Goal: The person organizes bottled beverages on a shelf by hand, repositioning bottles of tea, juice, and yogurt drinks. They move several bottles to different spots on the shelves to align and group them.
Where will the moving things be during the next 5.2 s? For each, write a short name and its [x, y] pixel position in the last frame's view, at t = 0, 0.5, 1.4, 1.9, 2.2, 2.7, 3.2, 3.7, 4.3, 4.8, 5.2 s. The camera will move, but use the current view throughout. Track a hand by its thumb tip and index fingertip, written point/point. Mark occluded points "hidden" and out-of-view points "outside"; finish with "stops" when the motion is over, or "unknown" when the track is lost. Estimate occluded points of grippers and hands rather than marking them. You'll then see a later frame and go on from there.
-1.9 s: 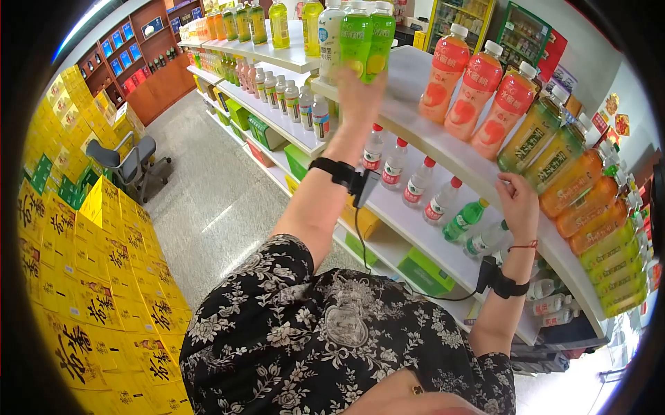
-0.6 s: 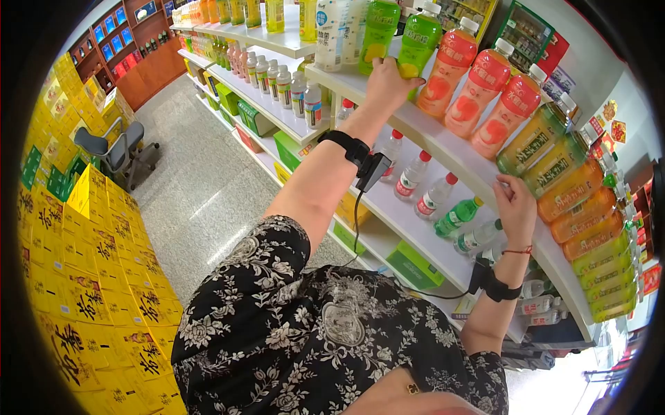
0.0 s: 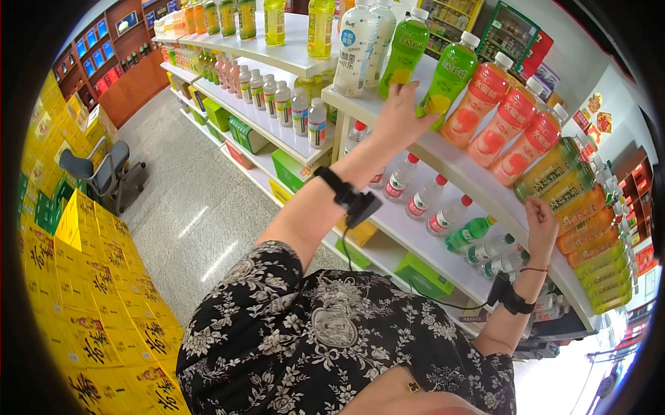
green lemon drink bottle: [404, 54] [404, 57] [418, 65] stops
white yogurt drink bottle: [353, 50] [353, 50] [353, 50] [355, 46] [359, 48] [385, 42] stops
white yogurt drink bottle: [378, 44] [378, 44] hidden hidden hidden [372, 41] [361, 35] [361, 35] [345, 36] [348, 40] [350, 40]
left hand: [434, 117]/[411, 87] [343, 86]/[331, 65] [338, 91]/[334, 70] [343, 30]/[348, 26] [357, 30]/[367, 30] [377, 59]/[378, 46] [369, 52]/[370, 43] [369, 54]/[369, 39] [368, 89]/[356, 71] [377, 88]/[356, 78] [380, 88]/[360, 78]
right hand: [527, 203]/[527, 198] [413, 11]/[430, 2] [430, 21]/[446, 20] outside outside outside outside outside [424, 14]/[446, 11] [425, 7]/[448, 14] [429, 8]/[452, 16]

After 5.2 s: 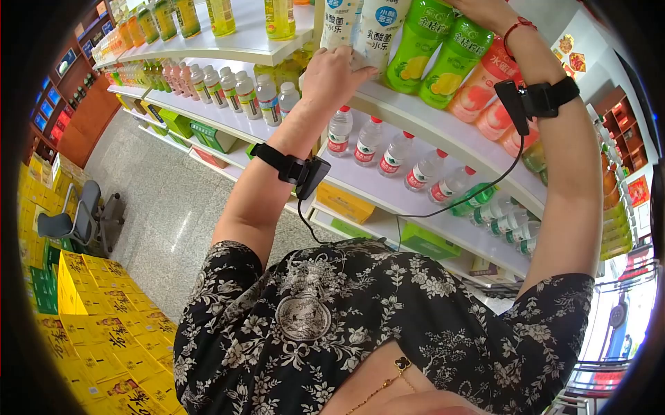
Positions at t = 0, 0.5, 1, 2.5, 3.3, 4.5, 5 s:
white yogurt drink bottle: [339, 24] [337, 21] [338, 7] [334, 4] stops
left hand: [373, 72]/[348, 63] [373, 73]/[349, 57] [345, 49]/[316, 29] [354, 53]/[324, 38] [366, 55]/[339, 43] [356, 58]/[330, 44] [357, 59]/[333, 46]
right hand: outside outside outside [427, 120]/[433, 93] [534, 202]/[541, 188] [528, 199]/[537, 184] [528, 198]/[537, 182]

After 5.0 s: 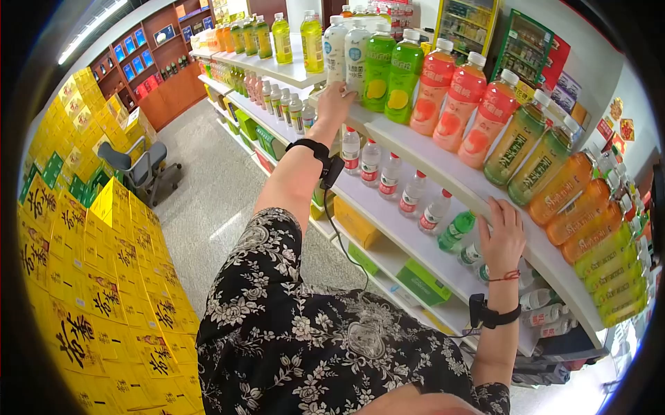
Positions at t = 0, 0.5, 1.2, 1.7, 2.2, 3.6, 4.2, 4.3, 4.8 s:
left hand: [355, 95]/[342, 85] [338, 89]/[325, 76] [339, 86]/[326, 72] [310, 159]/[297, 144] [325, 137]/[318, 125] [338, 85]/[338, 85] stops
right hand: [484, 217]/[493, 199] [479, 212]/[487, 194] [484, 211]/[491, 193] [485, 216]/[492, 195] [482, 227]/[491, 202] [348, 96]/[341, 88] [348, 96]/[342, 89] [348, 97]/[343, 89] [351, 101]/[347, 90]

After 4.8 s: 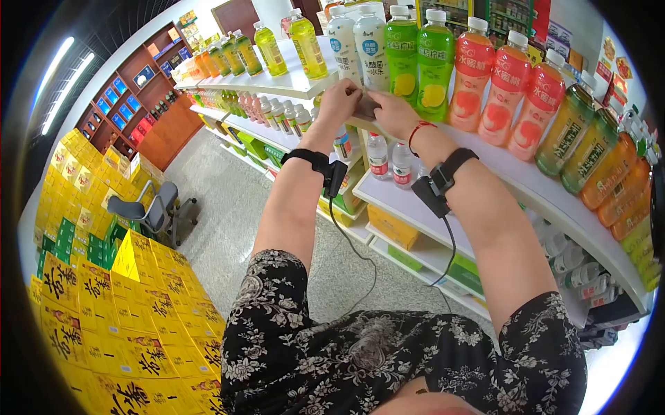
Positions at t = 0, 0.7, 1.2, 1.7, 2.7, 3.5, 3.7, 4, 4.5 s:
left hand: [360, 92]/[356, 91] [379, 92]/[366, 85] [382, 93]/[363, 82] [382, 94]/[365, 87] [384, 90]/[360, 78] [387, 96]/[371, 79] [398, 100]/[385, 84] [409, 99]/[388, 87] [411, 100]/[390, 94]
right hand: [379, 108]/[368, 94] [392, 117]/[384, 104] [394, 115]/[388, 104] [398, 114]/[388, 105] [397, 116]/[387, 107] [400, 115]/[395, 110] [413, 114]/[406, 107] [420, 123]/[413, 112] [421, 125]/[419, 119]

